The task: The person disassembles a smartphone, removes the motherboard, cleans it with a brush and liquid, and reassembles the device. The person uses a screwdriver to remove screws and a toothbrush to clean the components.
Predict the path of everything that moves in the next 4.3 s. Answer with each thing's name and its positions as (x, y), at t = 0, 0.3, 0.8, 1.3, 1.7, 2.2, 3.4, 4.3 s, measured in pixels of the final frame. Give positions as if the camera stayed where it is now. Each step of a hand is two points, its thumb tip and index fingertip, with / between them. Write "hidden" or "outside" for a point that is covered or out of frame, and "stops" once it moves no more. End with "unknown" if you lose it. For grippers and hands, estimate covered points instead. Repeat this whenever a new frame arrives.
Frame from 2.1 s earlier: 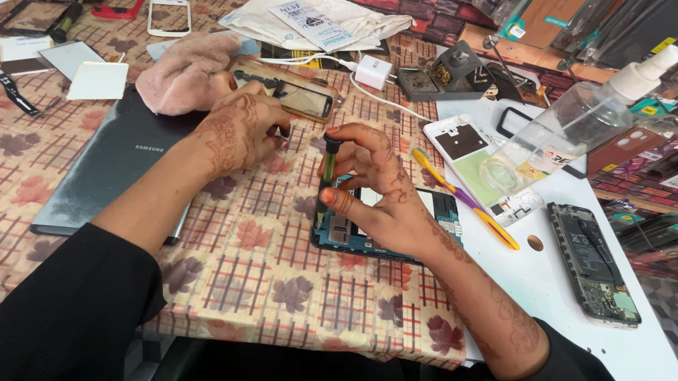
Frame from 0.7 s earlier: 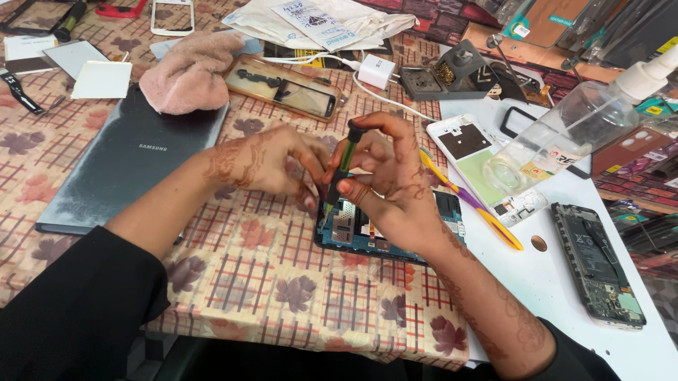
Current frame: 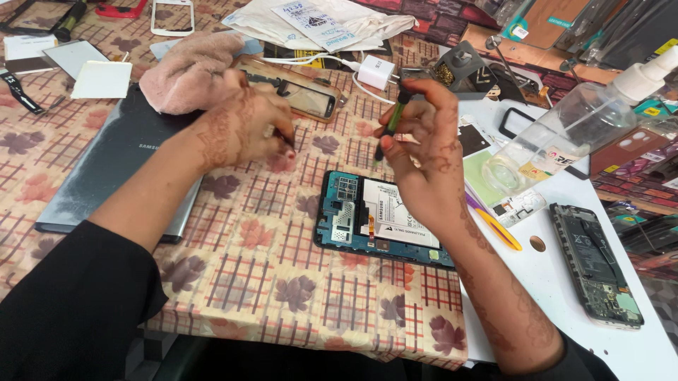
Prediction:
green and black screwdriver: (388, 131) (409, 131) (422, 136) (433, 135) (439, 139) (408, 140) (401, 166) (406, 162)
opened black tablet body with white battery: (390, 220) (390, 220) (390, 220) (390, 220) (390, 220) (391, 243) (392, 233) (376, 236)
blue C-shaped motherboard: (375, 244) (375, 244) (375, 244) (375, 244) (375, 244) (367, 262) (360, 234) (342, 228)
left hand: (292, 160)/(287, 148) (275, 142)/(283, 137) (291, 162)/(299, 145) (270, 136)/(292, 127) (272, 144)/(294, 138) (291, 149)/(298, 141) (279, 143)/(292, 131) (283, 146)/(293, 133)
right hand: (388, 143)/(411, 85) (409, 141)/(413, 90) (422, 140)/(425, 89) (432, 139)/(439, 86) (436, 143)/(452, 88) (398, 157)/(392, 103) (372, 184)/(411, 140) (379, 161)/(403, 139)

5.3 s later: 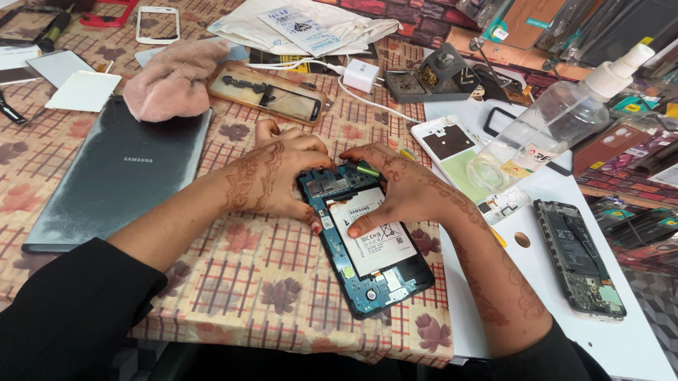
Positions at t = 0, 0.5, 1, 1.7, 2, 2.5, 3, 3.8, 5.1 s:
green and black screwdriver: (371, 173) (381, 162) (395, 157) (352, 192) (346, 188) (297, 199) (311, 190) (358, 167) (385, 132)
opened black tablet body with white battery: (366, 238) (355, 216) (350, 212) (349, 213) (349, 213) (349, 230) (348, 233) (348, 214) (347, 213)
blue C-shaped motherboard: (331, 231) (320, 206) (317, 202) (316, 203) (316, 202) (314, 228) (314, 223) (316, 203) (317, 202)
left hand: (312, 240)/(328, 175) (309, 197)/(313, 151) (297, 182)/(315, 155) (296, 182)/(313, 157) (297, 184)/(313, 159) (301, 180)/(313, 160) (300, 183)/(307, 162) (309, 222)/(315, 160) (304, 238)/(325, 148)
right hand: (355, 240)/(343, 157) (339, 212)/(365, 145) (396, 122)/(406, 112) (359, 155)/(362, 136) (348, 154)/(349, 129) (296, 216)/(280, 158) (309, 204)/(295, 187) (358, 175)/(348, 165) (401, 129)/(396, 129)

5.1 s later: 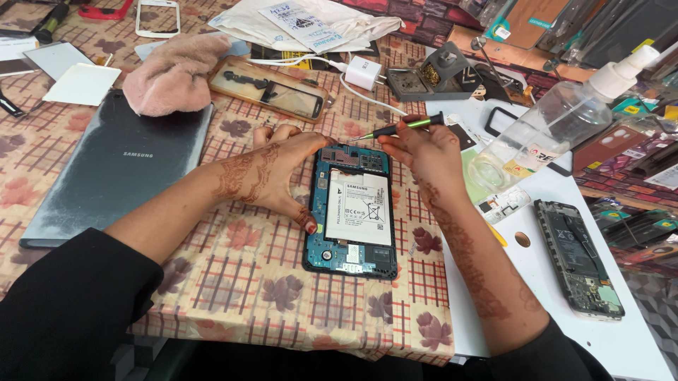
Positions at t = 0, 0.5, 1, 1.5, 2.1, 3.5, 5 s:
green and black screwdriver: (390, 130) (383, 131) (381, 133) (377, 138) (381, 132) (379, 204) (384, 126)
blue C-shaped motherboard: (320, 199) (320, 199) (320, 199) (318, 200) (320, 197) (320, 198) (282, 183)
left hand: (307, 236)/(329, 145) (308, 237)/(331, 150) (307, 238)/(329, 149) (307, 240)/(330, 150) (307, 234)/(334, 141) (317, 189)/(333, 114) (291, 122)/(302, 98)
right hand: (405, 127)/(401, 127) (397, 128)/(393, 129) (396, 131)/(393, 132) (396, 136)/(387, 141) (404, 132)/(395, 132) (382, 173)/(378, 181) (389, 135)/(384, 133)

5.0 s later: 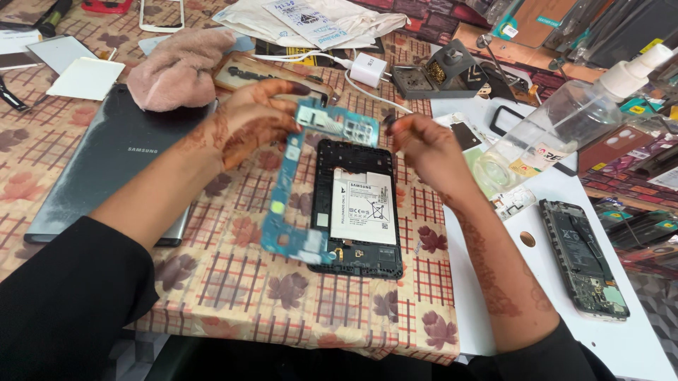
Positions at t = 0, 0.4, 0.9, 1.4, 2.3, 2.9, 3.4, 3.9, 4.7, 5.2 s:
green and black screwdriver: (390, 124) (389, 161) (393, 145) (375, 167) (439, 217) (445, 215) (452, 214) stops
opened black tablet body with white battery: (355, 208) (354, 209) (355, 183) (357, 184) (382, 126) stops
blue C-shaped motherboard: (285, 180) (267, 144) (280, 147) (265, 159) (300, 209) (302, 232) (308, 256) (438, 192) (449, 156) (430, 149)
clear spray bottle: (561, 124) (561, 124) (561, 124) (561, 124) (561, 124) (561, 124) (581, 125) (575, 206) (540, 197) (541, 187)
left hand: (296, 119)/(307, 94) (274, 98)/(282, 83) (284, 99)/(289, 81) (278, 92)/(289, 83) (299, 140)/(324, 127) (315, 177)/(337, 151) (327, 199)/(350, 182) (458, 127)/(458, 108) (481, 78)/(473, 90) (459, 66)/(455, 78)
right hand: (395, 132)/(389, 131) (351, 185)/(366, 148) (360, 158)/(384, 129) (351, 249)/(348, 147) (424, 199)/(426, 179) (392, 185)/(408, 150) (595, 104)/outside (634, 155)/(647, 65) (512, 161)/(556, 90) (532, 143)/(589, 71)

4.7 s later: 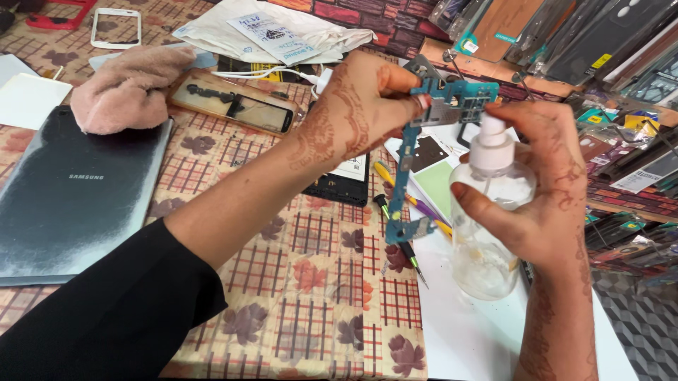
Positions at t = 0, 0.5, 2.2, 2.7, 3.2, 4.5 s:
blue C-shaped motherboard: (403, 178) (384, 171) (385, 76) (328, 140) (297, 247) (283, 295)
clear spray bottle: (489, 217) (490, 207) (483, 224) (533, 165) (506, 149) (508, 149)
yellow and purple toothbrush: (424, 208) (424, 208) (424, 208) (424, 208) (424, 208) (414, 183)
left hand: (428, 103)/(423, 113) (408, 91)/(405, 102) outside (315, 42)/(321, 36) (305, 164)/(317, 158) (310, 204)/(320, 193)
right hand: (460, 184)/(493, 117) (477, 167)/(523, 99) (436, 199)/(452, 131) (546, 124)/(617, 93) (508, 131)/(599, 83) (411, 201)/(421, 166)

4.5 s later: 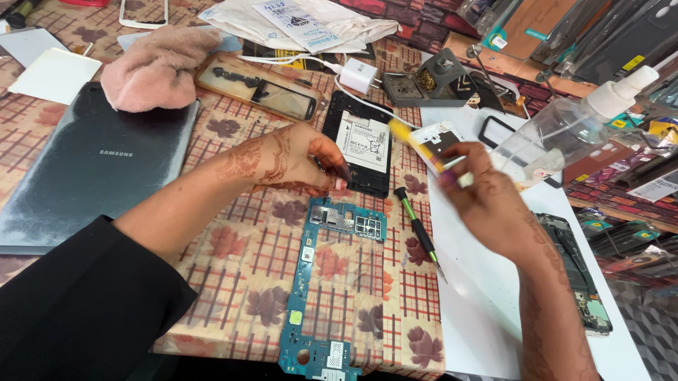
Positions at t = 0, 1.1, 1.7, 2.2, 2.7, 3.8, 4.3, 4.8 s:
yellow and purple toothbrush: (445, 171) (426, 214) (418, 218) (419, 221) (385, 203) (381, 213) (379, 225) (378, 235)
left hand: (333, 188)/(344, 178) (321, 231)/(338, 192) (319, 229)/(323, 194) (301, 242)/(323, 196) (301, 241)/(315, 185) (291, 259)/(318, 184) stops
right hand: (438, 190)/(449, 156) (435, 228)/(423, 212) (422, 231)/(411, 215) (422, 236)/(409, 220) (386, 221)/(377, 208) (387, 228)/(378, 215) (386, 243)/(378, 234) (381, 245)/(369, 231)

